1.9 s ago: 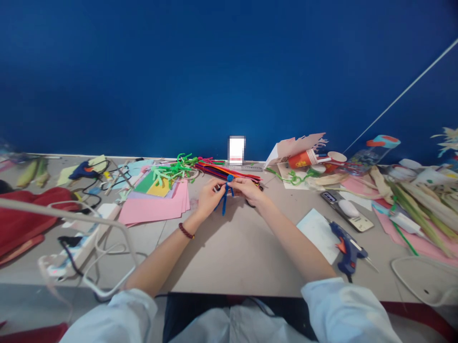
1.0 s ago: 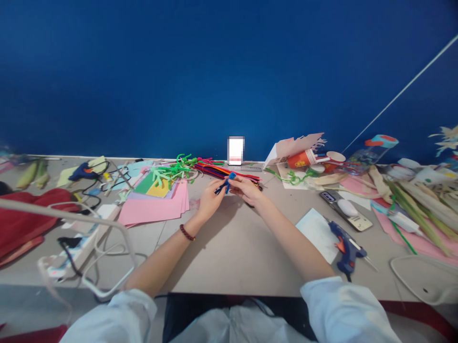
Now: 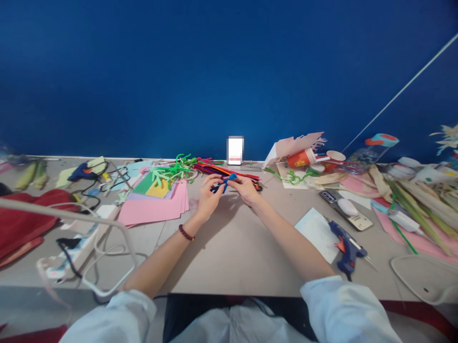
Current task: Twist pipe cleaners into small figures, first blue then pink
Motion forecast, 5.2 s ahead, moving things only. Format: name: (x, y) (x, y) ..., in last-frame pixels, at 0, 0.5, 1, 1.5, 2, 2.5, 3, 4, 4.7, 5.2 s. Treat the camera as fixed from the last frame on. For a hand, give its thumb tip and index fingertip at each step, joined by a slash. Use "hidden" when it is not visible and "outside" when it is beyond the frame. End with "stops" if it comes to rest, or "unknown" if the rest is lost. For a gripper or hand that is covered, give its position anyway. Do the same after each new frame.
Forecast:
blue pipe cleaner figure: (226, 181) (226, 180) (231, 193) (229, 190) (230, 191) (230, 191) (232, 185) (231, 186) (228, 180) (235, 177)
left hand: (224, 184)/(224, 184) (223, 183)/(223, 182) (229, 186)/(226, 183) (226, 185)/(224, 183) (227, 188)/(226, 185) (227, 187)/(227, 185) (234, 193)/(232, 192) (231, 188)/(230, 189) (226, 186)/(226, 185) (222, 185)/(224, 184)
right hand: (227, 182)/(225, 179) (228, 181)/(225, 178) (227, 182)/(227, 181) (227, 185)/(228, 181) (226, 185)/(227, 182) (228, 184)/(229, 183) (232, 177)/(233, 178) (226, 179)/(230, 182) (233, 174)/(232, 178) (234, 171)/(234, 173)

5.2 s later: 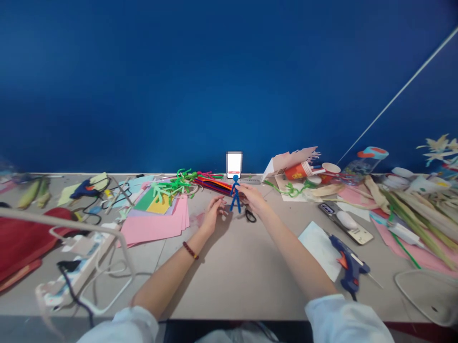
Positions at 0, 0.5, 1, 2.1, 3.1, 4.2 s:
blue pipe cleaner figure: (235, 192) (213, 172) stops
left hand: (223, 200)/(224, 198) (230, 206)/(230, 203) (234, 217)/(239, 213) (235, 216)/(240, 214) (224, 182)/(226, 182) (208, 192)/(204, 196)
right hand: (234, 186)/(234, 188) (215, 170)/(215, 165) (214, 174)/(209, 170) (249, 201)/(244, 187) (251, 184)/(242, 176) (252, 184)/(242, 175)

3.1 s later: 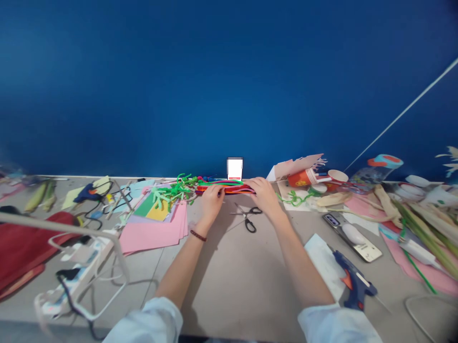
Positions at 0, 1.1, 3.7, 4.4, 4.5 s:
bundle of multicolored pipe cleaners: (229, 189) (227, 188) (225, 201) (231, 204) (231, 204)
left hand: (224, 189)/(226, 189) (208, 198)/(204, 202) unknown
right hand: (252, 192)/(242, 183) (252, 193)/(243, 182) (241, 200)/(229, 192) (240, 196)/(236, 197) (241, 195)/(237, 197)

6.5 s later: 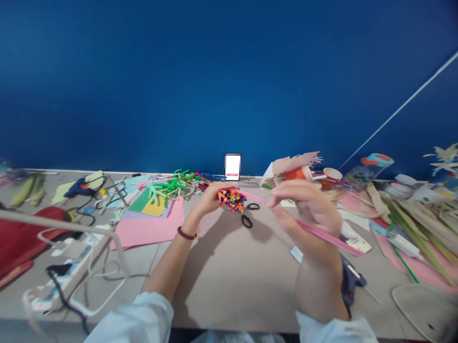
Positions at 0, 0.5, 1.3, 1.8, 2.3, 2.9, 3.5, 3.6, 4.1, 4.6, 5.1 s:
bundle of multicolored pipe cleaners: (231, 198) (232, 199) (223, 195) (224, 196) (227, 195) (227, 185) stops
pink pipe cleaner: (299, 213) (323, 228) (226, 188) (265, 181) (259, 181) (254, 182) (219, 181) (217, 182) (229, 185) (232, 184) (234, 185)
pink pipe cleaner: hidden hidden hidden (281, 166) (293, 168) (310, 172) (252, 178) (242, 186) (234, 200) stops
left hand: (228, 196)/(234, 191) (229, 198)/(236, 193) (230, 197)/(234, 196) (232, 201)/(236, 194) (233, 202)/(234, 191) (237, 187)/(243, 189) (225, 179)/(225, 184) (221, 178)/(224, 181) (231, 186)/(232, 185) (233, 187)/(233, 192) (237, 186)/(237, 191)

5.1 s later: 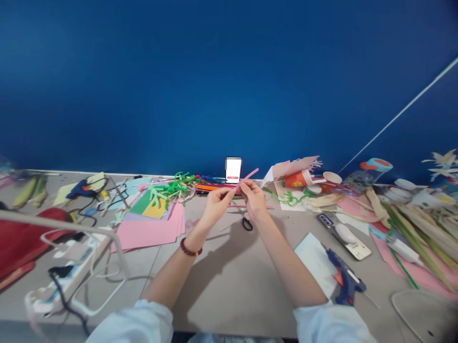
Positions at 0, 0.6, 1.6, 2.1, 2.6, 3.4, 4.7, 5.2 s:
pink pipe cleaner: (235, 189) (239, 191) (244, 190) (246, 197) (242, 197) (242, 197) (234, 200) (231, 223)
left hand: (237, 190)/(238, 195) (240, 193)/(241, 197) (242, 195)/(245, 201) (247, 198)/(248, 204) (248, 201)/(247, 203) (243, 199)/(246, 204) (208, 175)/(208, 176) (230, 187)/(228, 186)
right hand: (241, 184)/(242, 183) (254, 177)/(256, 180) (249, 181)/(248, 180) (270, 173)/(269, 172) (263, 175)/(261, 175) (263, 172)/(261, 174) (262, 177)/(259, 175) (231, 190)/(231, 187)

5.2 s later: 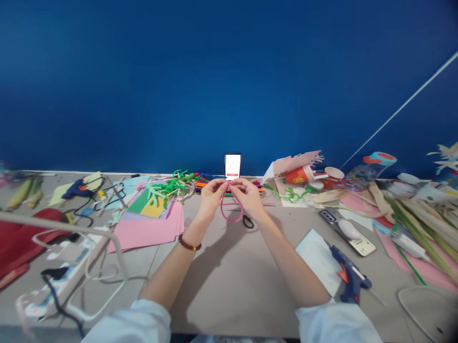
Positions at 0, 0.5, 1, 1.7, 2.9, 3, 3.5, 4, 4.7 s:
pink pipe cleaner: (231, 221) (236, 220) (228, 220) (223, 222) (228, 211) (230, 209) (241, 192) (248, 189) (253, 187)
left hand: (229, 183)/(227, 182) (231, 185)/(228, 182) (233, 186)/(230, 183) (230, 186)/(226, 183) (238, 188)/(238, 200) (239, 190)/(239, 200) (241, 193)/(241, 202) (243, 196)/(243, 203) (244, 197)/(246, 204)
right hand: (230, 187)/(230, 183) (231, 186)/(232, 184) (233, 185)/(235, 183) (230, 186)/(230, 185) (239, 182)/(240, 183) (242, 180)/(243, 181) (255, 174)/(255, 174) (263, 170)/(265, 171) (270, 168)/(271, 169)

